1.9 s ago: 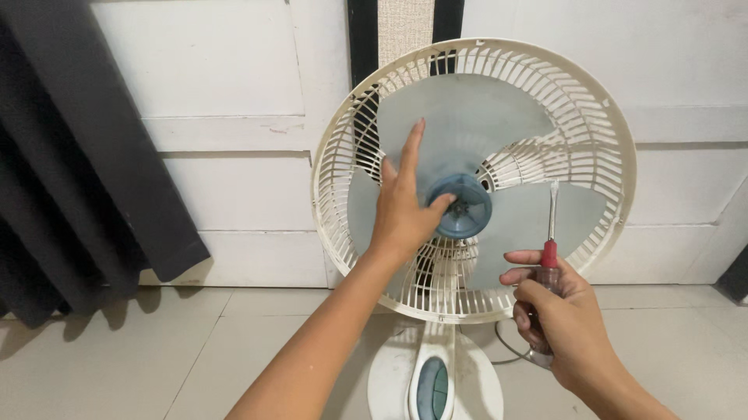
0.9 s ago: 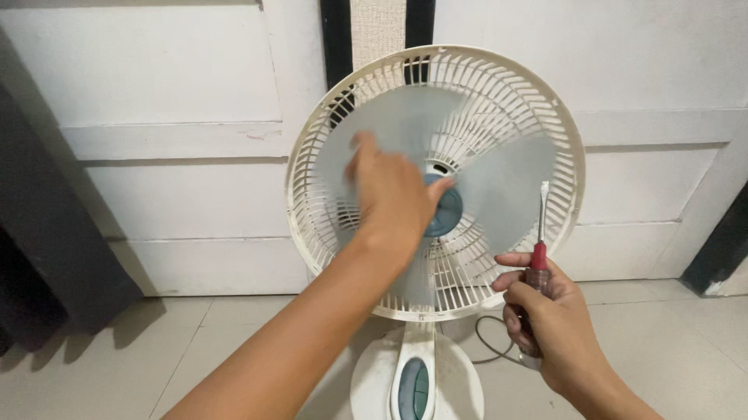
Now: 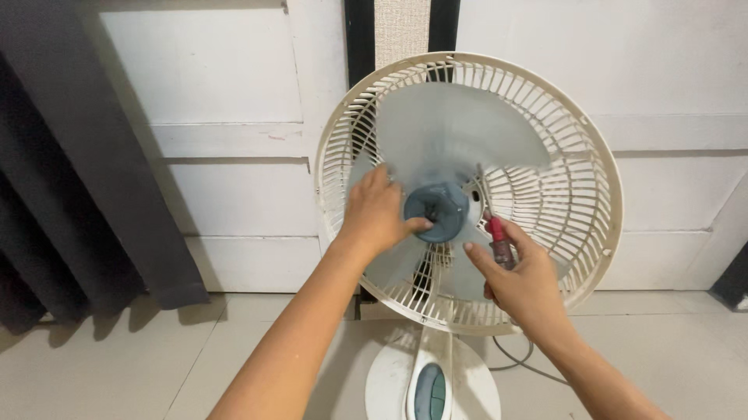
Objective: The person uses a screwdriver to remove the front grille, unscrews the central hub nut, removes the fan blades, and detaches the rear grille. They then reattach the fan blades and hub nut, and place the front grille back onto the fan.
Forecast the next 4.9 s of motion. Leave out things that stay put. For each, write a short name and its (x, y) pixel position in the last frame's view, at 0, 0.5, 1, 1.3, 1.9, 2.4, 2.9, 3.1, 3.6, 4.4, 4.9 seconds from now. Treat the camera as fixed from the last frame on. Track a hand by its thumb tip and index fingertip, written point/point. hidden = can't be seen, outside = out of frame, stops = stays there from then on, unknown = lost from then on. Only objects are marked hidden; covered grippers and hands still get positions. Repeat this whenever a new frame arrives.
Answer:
blue three-blade fan rotor: (437, 212) (449, 221) (466, 224) (454, 218) (451, 214) (477, 223) (489, 214) (467, 213) (450, 212) (445, 215) (479, 220)
red-collared screwdriver: (497, 231) (498, 225) (574, 238) (649, 248) (556, 265) (547, 263) (572, 256) (577, 260) (575, 265) (497, 243) (519, 237)
left hand: (431, 227)/(399, 189) (442, 235)/(408, 222) (451, 195)/(465, 179) (418, 250)/(417, 246) (460, 223)/(400, 129) (472, 231)/(420, 166) (496, 228)/(491, 204) (496, 246)/(432, 207) (484, 312)/(428, 257) (439, 212)/(353, 197) (466, 218)/(425, 189)
right hand: (471, 250)/(486, 220) (465, 237)/(481, 231) (533, 242)/(541, 214) (581, 247)/(580, 226) (516, 275)/(512, 265) (512, 271)/(509, 263) (532, 266)/(528, 258) (539, 269)/(532, 262) (533, 278)/(530, 267) (469, 258)/(486, 229) (484, 241)/(515, 225)

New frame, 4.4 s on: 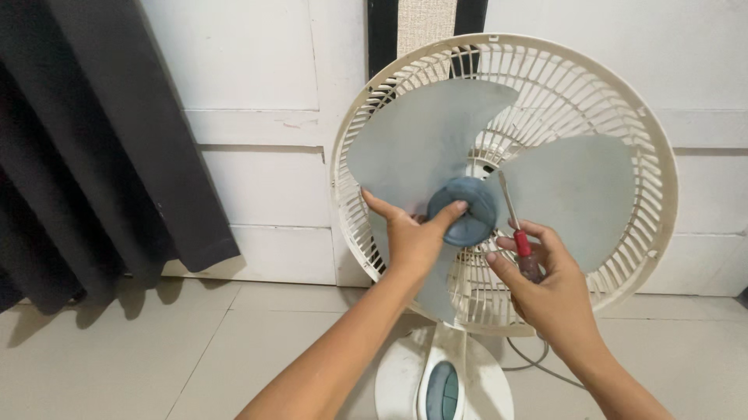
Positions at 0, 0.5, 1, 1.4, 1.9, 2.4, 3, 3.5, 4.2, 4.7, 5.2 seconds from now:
blue three-blade fan rotor: (465, 212) (503, 219) (534, 259) outside outside hidden hidden hidden hidden hidden hidden
red-collared screwdriver: (522, 244) (546, 238) (600, 257) outside outside (551, 409) (499, 219) (538, 228) (608, 245) (613, 260) (552, 300)
white desk fan with rear grille: (496, 198) (496, 198) (496, 198) (496, 198) (496, 198) (466, 234) (488, 201) (483, 201) (455, 202) (470, 206) (501, 223)
left hand: (461, 210)/(369, 191) (492, 217)/(447, 185) (412, 251)/(447, 240) outside outside (405, 328)/(378, 311) (371, 283)/(377, 275) (477, 245)/(456, 190) (493, 289)/(462, 212) (432, 353)/(446, 338) (429, 375)/(399, 318)
right hand: (493, 258)/(511, 228) (509, 241)/(542, 225) (560, 266)/(571, 249) outside outside (519, 417)/(508, 406) (476, 222)/(484, 217) outside (573, 237)/(558, 219) (573, 276)/(554, 272) (543, 290)/(538, 313)

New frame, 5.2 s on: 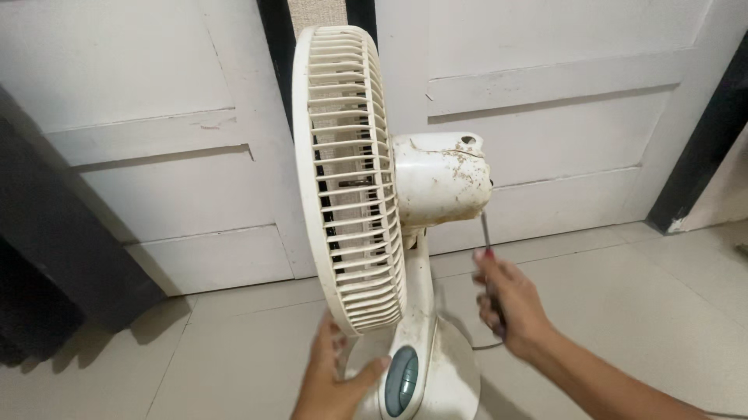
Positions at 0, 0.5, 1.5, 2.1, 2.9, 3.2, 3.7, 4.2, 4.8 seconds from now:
red-collared screwdriver: (490, 259) (496, 218) (474, 297) (476, 292) (474, 290) (478, 286) (480, 280) (477, 284) (475, 283)
white desk fan with rear grille: (392, 198) (400, 203) (378, 211) (391, 209) stops
left hand: (384, 357)/(349, 306) (449, 273)/(408, 260) (447, 275)/(430, 262) (456, 274)/(435, 256) stops
right hand: (479, 252)/(480, 274) (509, 176)/(483, 202) (477, 320)/(471, 301) (480, 310)/(474, 293) (483, 298)/(472, 289) (499, 293)/(490, 269) (492, 297)/(484, 284) (491, 296)/(480, 278) (487, 294)/(475, 277)

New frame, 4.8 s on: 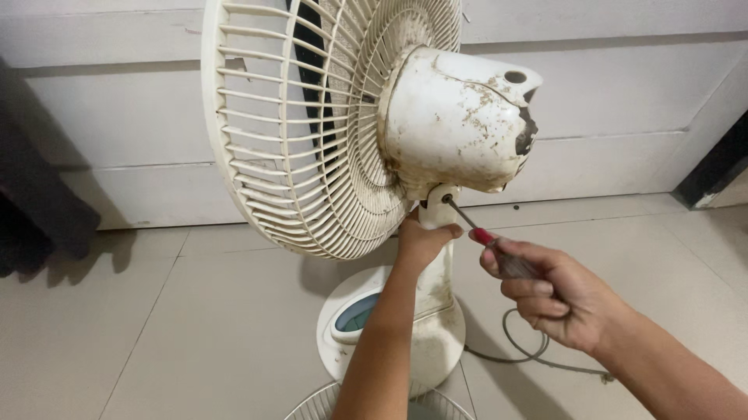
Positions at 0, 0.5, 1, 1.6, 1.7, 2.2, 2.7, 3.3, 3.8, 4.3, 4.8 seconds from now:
red-collared screwdriver: (483, 238) (484, 238) (483, 236) (483, 234) (484, 234) (486, 234) (479, 229) (464, 252) (534, 137) (532, 197) (652, 104)
white desk fan with rear grille: (403, 149) (402, 149) (400, 147) (400, 149) (400, 147) (400, 148) (397, 146) (397, 146) (373, 121) (390, 110) (396, 93)
left hand: (459, 229)/(442, 208) (458, 228)/(438, 207) (458, 228)/(439, 208) (459, 230)/(444, 211) (460, 230)/(443, 209) (461, 228)/(446, 207) (457, 227)/(440, 205) (460, 232)/(439, 207) (444, 238)/(414, 218) (436, 228)/(418, 219) (429, 224)/(402, 209)
right hand: (495, 252)/(483, 232) (496, 256)/(485, 228) (492, 244)/(488, 246) (503, 267)/(495, 230) (497, 266)/(488, 230) (502, 264)/(490, 227) (488, 254)/(492, 228) (477, 286)/(496, 288) (469, 171)/(518, 131) (621, 165)/(591, 151) (613, 123)/(584, 130)

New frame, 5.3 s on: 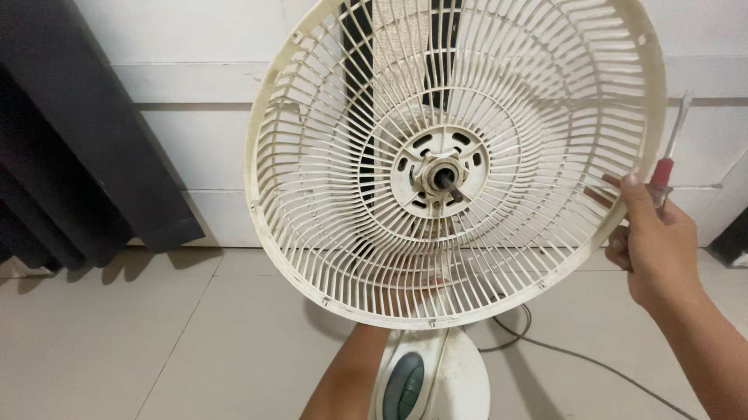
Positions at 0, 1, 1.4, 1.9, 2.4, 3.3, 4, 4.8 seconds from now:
blue three-blade fan rotor: hidden outside outside (461, 369) (471, 234) (476, 212) (479, 201) (469, 203)
red-collared screwdriver: (662, 175) outside outside (610, 290) (603, 187) (633, 167) (658, 164) (634, 145)
white desk fan with rear grille: (444, 183) (458, 168) stops
left hand: (435, 263)/(408, 239) outside/(358, 419) outside (387, 418)/(396, 322) (459, 244)/(411, 200) (455, 218)/(430, 197) (461, 220)/(445, 175) (451, 210)/(450, 177)
right hand: (631, 178)/(611, 194) outside outside (576, 332)/(574, 331) (568, 214)/(572, 212) (587, 201)/(589, 195) (607, 185)/(605, 192) (592, 185)/(598, 175)

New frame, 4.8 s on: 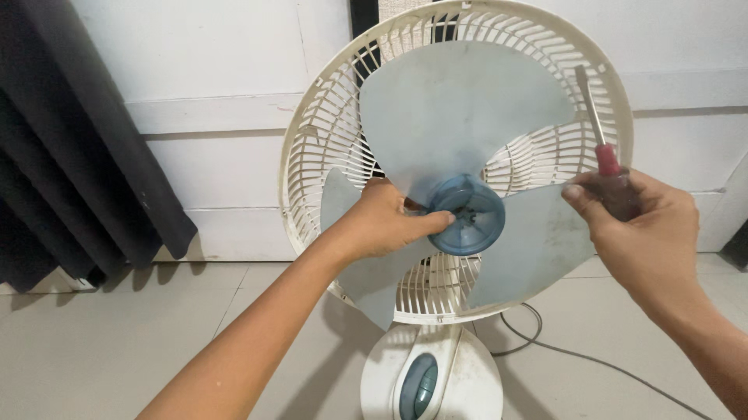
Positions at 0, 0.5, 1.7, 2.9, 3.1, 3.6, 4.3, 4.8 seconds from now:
blue three-blade fan rotor: (465, 215) (469, 210) (450, 201) (453, 199) (453, 205) stops
red-collared screwdriver: (607, 161) (604, 160) (560, 189) (539, 256) (510, 263) (438, 324) outside hidden
white round hub nut: outside outside outside outside outside outside outside (483, 220)
left hand: (449, 222)/(448, 193) (455, 215)/(451, 189) (456, 208)/(434, 177) (449, 208)/(417, 173) (459, 200)/(408, 153) (431, 310)/(448, 328) outside (413, 232)/(396, 197)
right hand: (573, 196)/(579, 187) (568, 191)/(574, 182) (542, 217)/(550, 214) (524, 269)/(515, 243) (488, 284)/(482, 261) (453, 376)/(448, 357) outside (471, 235)/(481, 202)

